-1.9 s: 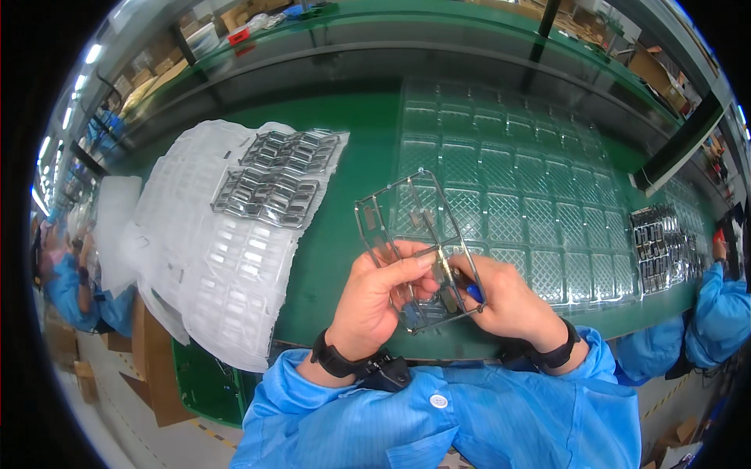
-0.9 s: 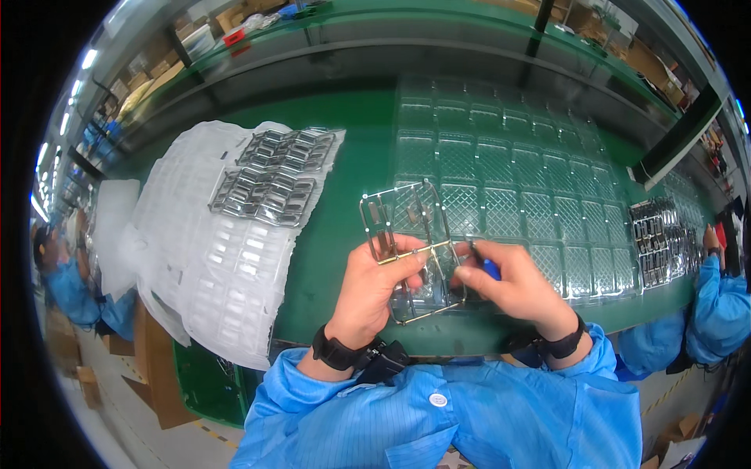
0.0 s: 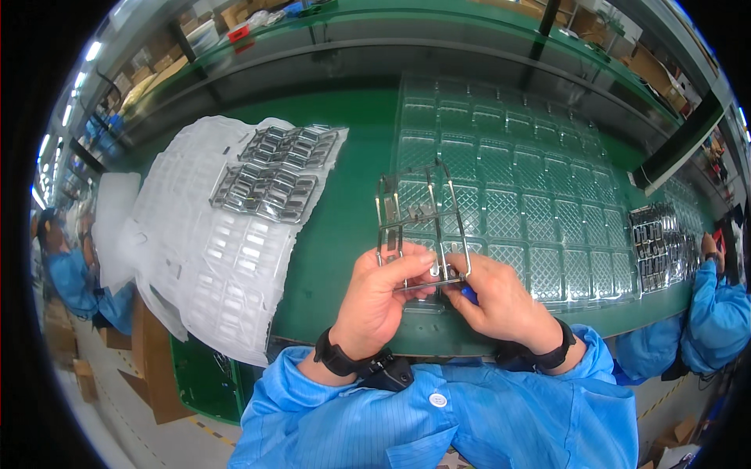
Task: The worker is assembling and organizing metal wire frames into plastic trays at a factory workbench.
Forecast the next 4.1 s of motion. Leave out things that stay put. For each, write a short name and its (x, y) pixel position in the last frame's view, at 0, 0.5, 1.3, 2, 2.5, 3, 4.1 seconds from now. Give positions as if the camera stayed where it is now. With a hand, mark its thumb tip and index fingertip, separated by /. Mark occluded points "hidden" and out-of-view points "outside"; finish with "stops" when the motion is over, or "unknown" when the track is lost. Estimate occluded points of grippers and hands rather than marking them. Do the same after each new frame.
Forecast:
sparse chrome runner frame: (422, 223) (411, 226) (444, 262) (477, 298) (476, 309) (472, 316) (470, 275)
blue-handled cutters: (465, 288) (480, 280) (504, 264) (474, 272) (468, 282) (467, 288) (464, 286)
left hand: (423, 254)/(425, 254) (422, 259)/(419, 250) (391, 221)/(399, 223) (429, 245)/(440, 244) (435, 255)/(437, 252) (430, 256)/(433, 257) (424, 251)/(429, 257)
right hand: (451, 293)/(450, 266) (473, 284)/(479, 272) (480, 275)/(469, 262) (460, 275)/(460, 254) (458, 285)/(456, 261) (462, 292)/(465, 277) (448, 291)/(451, 266)

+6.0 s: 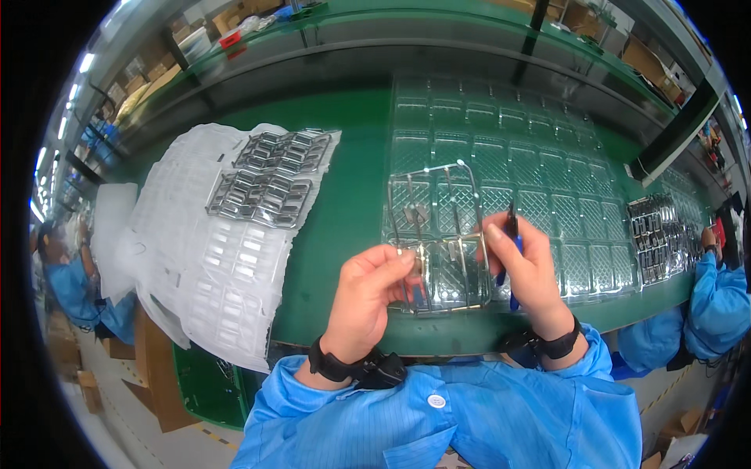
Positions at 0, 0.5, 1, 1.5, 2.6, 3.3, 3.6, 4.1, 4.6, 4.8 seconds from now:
sparse chrome runner frame: (441, 239) (459, 240) (463, 243) (430, 238) (434, 211) (454, 224) (443, 226) (388, 206) (153, 353) hidden
blue-handled cutters: (514, 240) (462, 285) (463, 286) (472, 284) (473, 280) (466, 297) (463, 293) (536, 243) (557, 238) (559, 231)
left hand: (405, 254)/(414, 262) (423, 258)/(428, 266) (426, 259)/(431, 270) (403, 254)/(413, 255) (408, 251)/(416, 257) (427, 264)/(433, 265) (419, 262)/(427, 261) (366, 262)/(369, 244) (166, 368)/(176, 363) (189, 378)/(198, 382)
right hand: (480, 244)/(477, 243) (446, 288)/(447, 268) (448, 287)/(449, 270) (467, 284)/(472, 274) (459, 279)/(460, 262) (450, 301)/(447, 280) (454, 296)/(459, 282) (521, 237)/(509, 201) (574, 208)/(540, 173) (567, 198)/(538, 176)

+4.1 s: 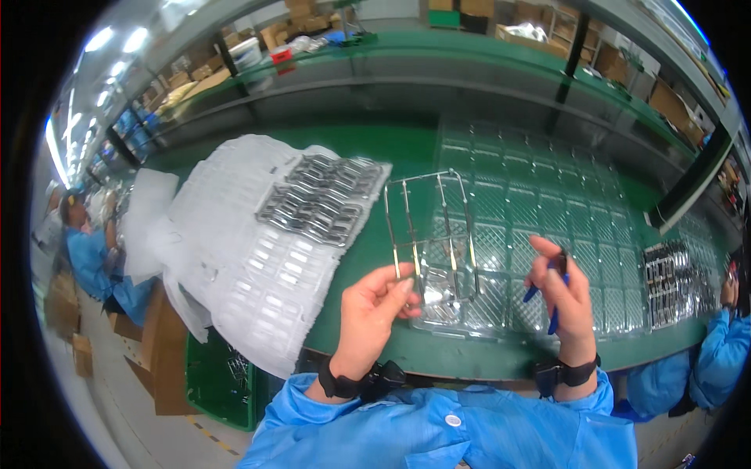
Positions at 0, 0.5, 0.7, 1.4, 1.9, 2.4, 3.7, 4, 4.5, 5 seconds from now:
sparse chrome runner frame: (432, 238) (176, 337) hidden hidden hidden hidden hidden hidden hidden hidden
blue-handled cutters: (556, 281) (575, 277) (578, 272) (562, 253) (568, 254) (568, 254) (528, 282) (500, 301) (503, 308) (502, 314)
chrome runner frame full of tabs: (313, 215) (313, 215) (313, 215) (313, 215) (320, 218) (314, 211) (490, 308) (499, 317) (502, 317) (505, 326)
left hand: (408, 285)/(411, 270) (187, 354)/(197, 351) (203, 369)/(210, 376) (299, 206)/(285, 198) (308, 248)/(319, 201) (292, 227)/(300, 215) (446, 265)/(453, 268) (463, 272)/(468, 275) (467, 276)/(471, 281) (469, 282)/(471, 289)
right hand: (544, 275)/(536, 243) (591, 251)/(565, 219) (586, 243)/(562, 222) (558, 253)/(550, 231) (565, 251)/(556, 231) (566, 245)/(556, 229) (518, 277)/(521, 266) (489, 306)/(489, 283) (487, 314)/(488, 281) (492, 318)/(490, 301)

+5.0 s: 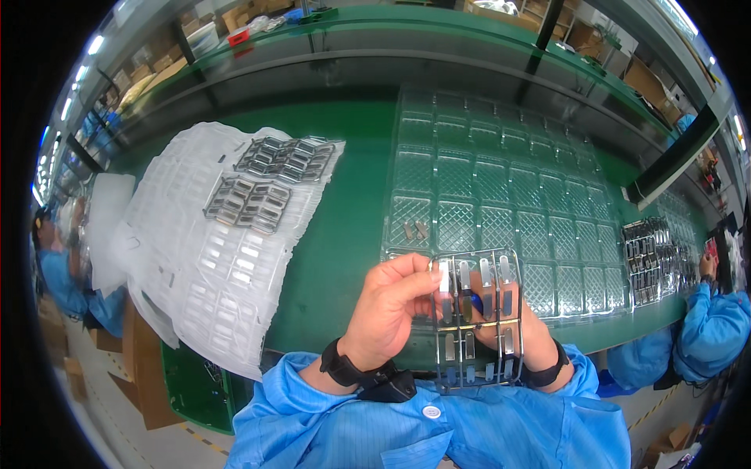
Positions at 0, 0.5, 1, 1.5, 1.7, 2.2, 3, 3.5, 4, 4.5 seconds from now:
blue-handled cutters: (475, 301) (472, 297) hidden hidden hidden (466, 289) (508, 253) (466, 295) stops
chrome runner frame full of tabs: (479, 321) (476, 312) (484, 316) (485, 316) (484, 317) (483, 319) (459, 290) (464, 284) (472, 284) (469, 287)
left hand: (436, 272)/(438, 279) (428, 267)/(432, 275) (434, 270)/(436, 278) (435, 273)/(434, 278) (434, 274)/(432, 281) (435, 276)/(430, 284) (421, 270)/(427, 272) (419, 268)/(421, 278) (427, 269)/(431, 276) (424, 270)/(427, 282)
right hand: (464, 305)/(461, 288) (457, 300)/(459, 267) (456, 304)/(459, 270) (457, 309)/(460, 274) (458, 309)/(459, 274) (461, 304)/(463, 284) (484, 263)/(479, 258) (454, 299)/(455, 274) (457, 307)/(457, 268) (459, 305)/(456, 271)

